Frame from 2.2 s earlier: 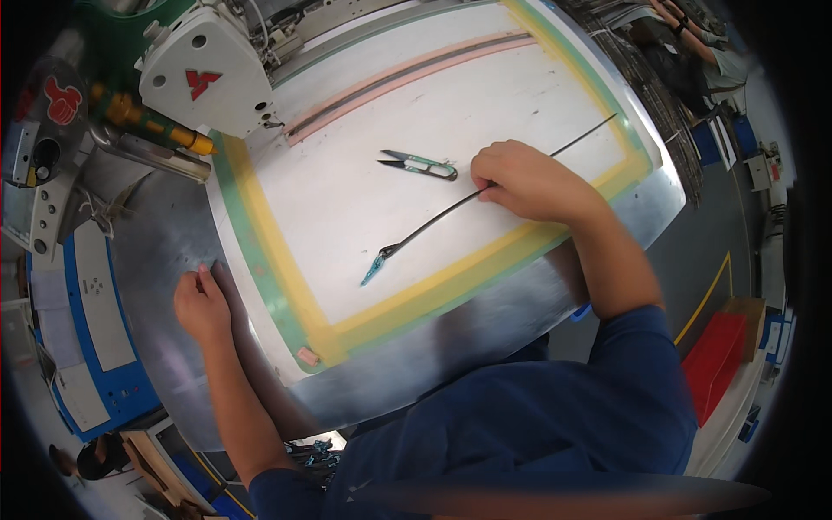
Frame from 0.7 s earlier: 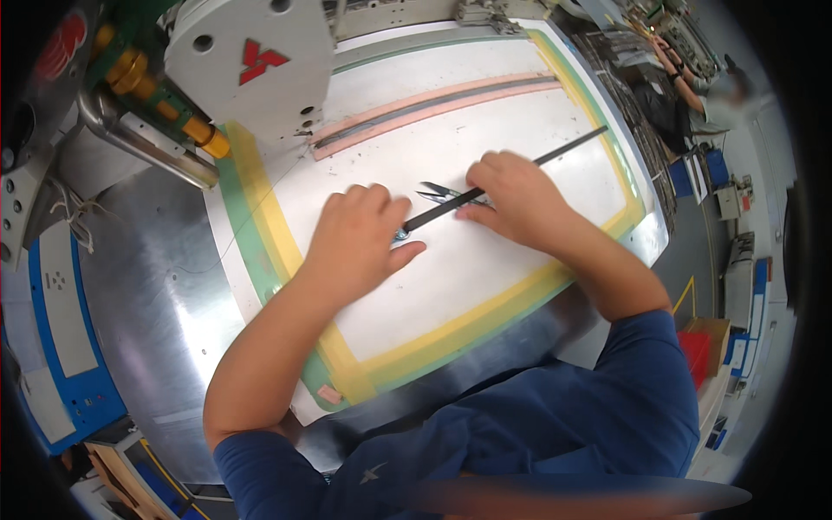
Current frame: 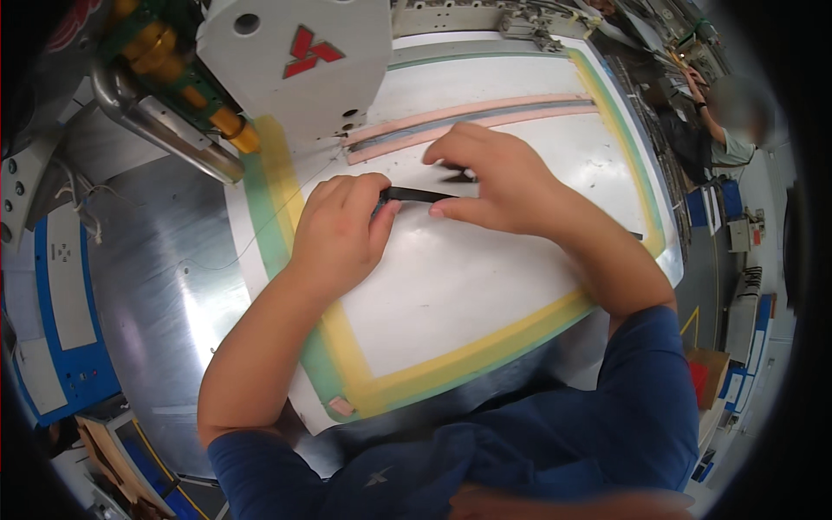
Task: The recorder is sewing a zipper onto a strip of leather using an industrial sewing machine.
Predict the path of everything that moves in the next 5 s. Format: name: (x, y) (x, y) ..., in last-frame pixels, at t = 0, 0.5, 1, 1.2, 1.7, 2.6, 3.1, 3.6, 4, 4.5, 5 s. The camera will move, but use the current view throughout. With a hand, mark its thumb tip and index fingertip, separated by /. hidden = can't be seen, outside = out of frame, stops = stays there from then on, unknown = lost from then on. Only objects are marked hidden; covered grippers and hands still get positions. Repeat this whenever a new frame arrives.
black zipper strip with blue pull: (435, 198) (373, 145) (481, 103) (476, 105) (476, 107) (477, 108) (457, 116) (463, 113) (472, 113) (469, 115) (465, 115)
thread snips: (459, 174) (394, 151) (391, 156) (384, 156) (382, 161) (476, 93) (509, 72) hidden hidden hidden (403, 158)
left hand: (386, 203)/(378, 184) (333, 171)/(330, 156) (331, 175)/(339, 153) (329, 175)/(338, 151) (326, 181)/(339, 151) (324, 181)/(344, 147) (318, 178)/(338, 146) (320, 172)/(339, 143) (323, 178)/(340, 147) (336, 169)/(350, 139) (344, 189)/(344, 162)
right hand: (444, 203)/(439, 175) (405, 141)/(382, 136) (407, 141)/(378, 144) (400, 138)/(372, 143) (400, 144)/(368, 149) (376, 141)/(385, 117) (502, 109)/(517, 86) (588, 102)/(607, 92) (600, 108)/(591, 101) (594, 112)/(585, 102) (419, 160)/(391, 143)

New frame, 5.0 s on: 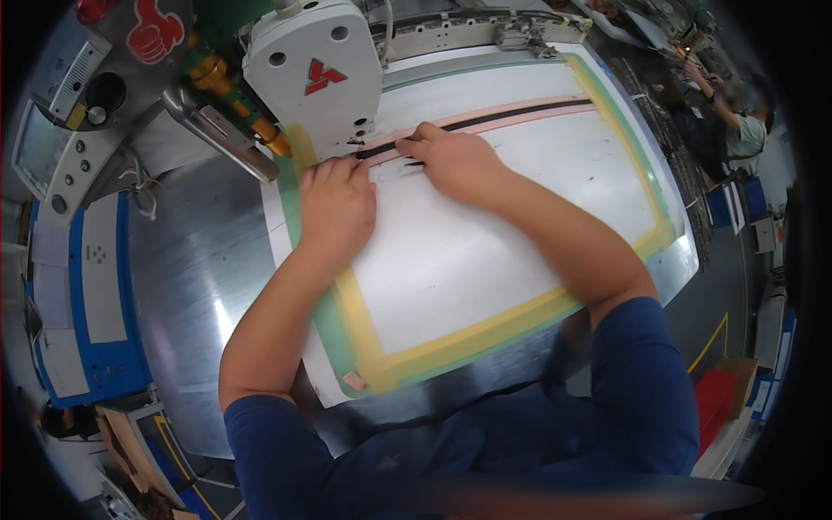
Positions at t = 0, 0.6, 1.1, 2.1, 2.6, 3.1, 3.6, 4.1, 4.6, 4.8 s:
black zipper strip with blue pull: (468, 122) (467, 124) (464, 120) (467, 123) (471, 118) (476, 116) (477, 117) (454, 123) (411, 133) (402, 135)
thread snips: (419, 164) (410, 165) (408, 160) (408, 165) (403, 165) (399, 164) (437, 146) (409, 158) (437, 150) (442, 145)
white sewing template board with taped edges: (468, 216) (468, 216) (468, 216) (468, 216) (468, 216) (468, 216) (471, 217) (445, 221) (418, 230) (408, 234)
left hand: (366, 189)/(365, 167) (385, 200)/(363, 157) (382, 195)/(359, 155) (387, 192)/(360, 156) (387, 188)/(360, 154) (387, 188)/(361, 154) (380, 191)/(358, 155) (381, 191)/(349, 160) (376, 193)/(343, 165) (372, 193)/(337, 167)
right hand: (430, 164)/(406, 150) (425, 163)/(403, 152) (423, 158)/(401, 144) (417, 165)/(405, 149) (416, 162)/(402, 148) (413, 162)/(400, 145) (454, 147)/(436, 132) (427, 156)/(409, 142) (454, 147)/(433, 132) (461, 144)/(439, 129)

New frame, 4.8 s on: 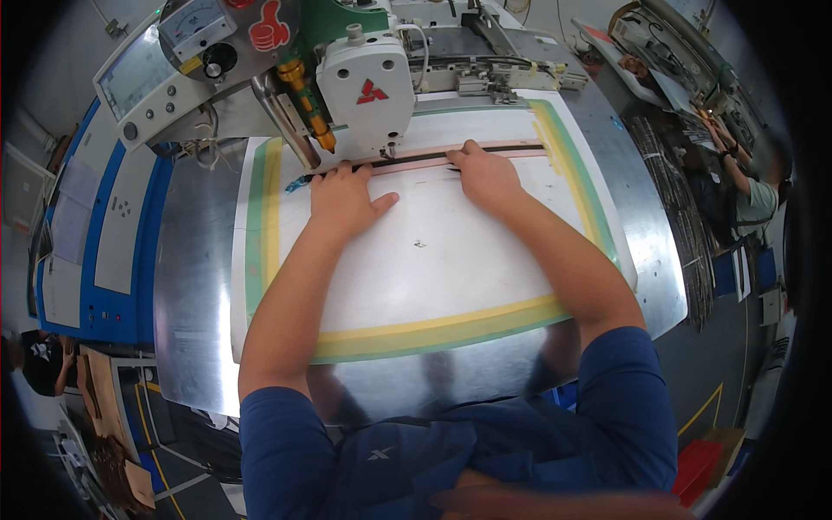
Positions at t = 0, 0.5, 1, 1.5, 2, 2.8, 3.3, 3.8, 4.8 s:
black zipper strip with blue pull: (424, 156) (401, 160) (372, 165) (341, 172) (318, 177) (298, 181) (288, 184) (311, 178) (325, 172)
thread snips: (456, 170) (467, 167) (474, 166) (466, 169) (444, 172) (421, 182) (405, 188) (425, 171) (439, 159)
white sewing template board with taped edges: (413, 234) (396, 236) (380, 240) (362, 241) (348, 243) (321, 246) (312, 248) (335, 245) (343, 241)
left hand: (390, 199)/(366, 173) (386, 199)/(360, 174) (391, 201)/(365, 173) (398, 201)/(371, 171) (401, 201)/(375, 169) (406, 204)/(379, 168) (393, 206)/(370, 168) (285, 210)/(269, 190) (286, 206)/(268, 189)
right hand: (473, 172)/(456, 157) (482, 169)/(466, 156) (490, 165)/(473, 154) (483, 170)/(465, 155) (459, 173)/(444, 158) (433, 179)/(412, 164) (416, 184)/(399, 168) (439, 173)/(426, 160) (444, 162)/(445, 151)

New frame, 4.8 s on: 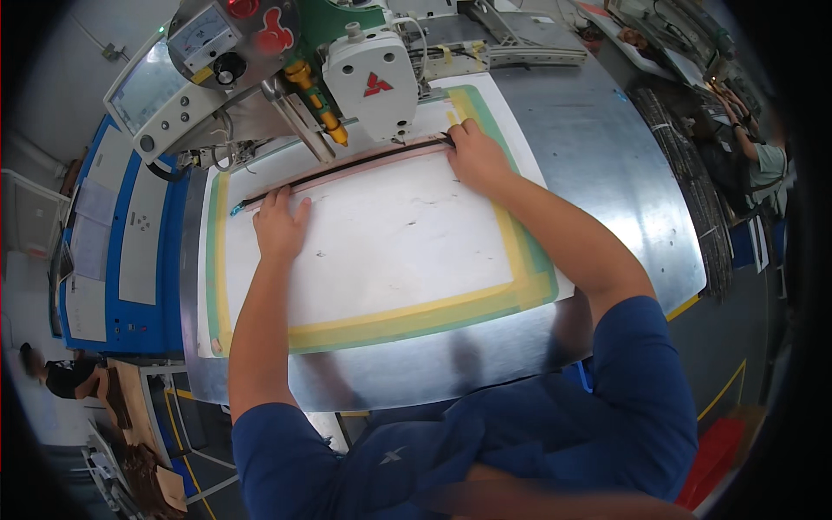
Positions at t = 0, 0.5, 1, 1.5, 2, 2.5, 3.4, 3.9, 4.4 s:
black zipper strip with blue pull: (341, 166) (362, 161) (429, 146) (477, 134) (503, 127) (493, 130) stops
thread snips: (451, 144) (473, 146) (548, 134) (505, 138) (458, 145) (451, 157) stops
white sewing template board with taped edges: (364, 231) (381, 228) (433, 216) (481, 205) (487, 209) stops
left hand: (306, 202)/(286, 188) (333, 200)/(310, 183) (231, 240)/(209, 243) (386, 201)/(374, 169) (416, 186)/(399, 152) (404, 183)/(391, 150) (414, 184)/(395, 153) (417, 179)/(395, 152) (419, 177)/(396, 150)
right hand: (456, 147)/(456, 136) (476, 149)/(472, 137) (546, 137)/(543, 124) (543, 132)/(534, 126) (459, 146)/(451, 139) (452, 155)/(445, 146) stops

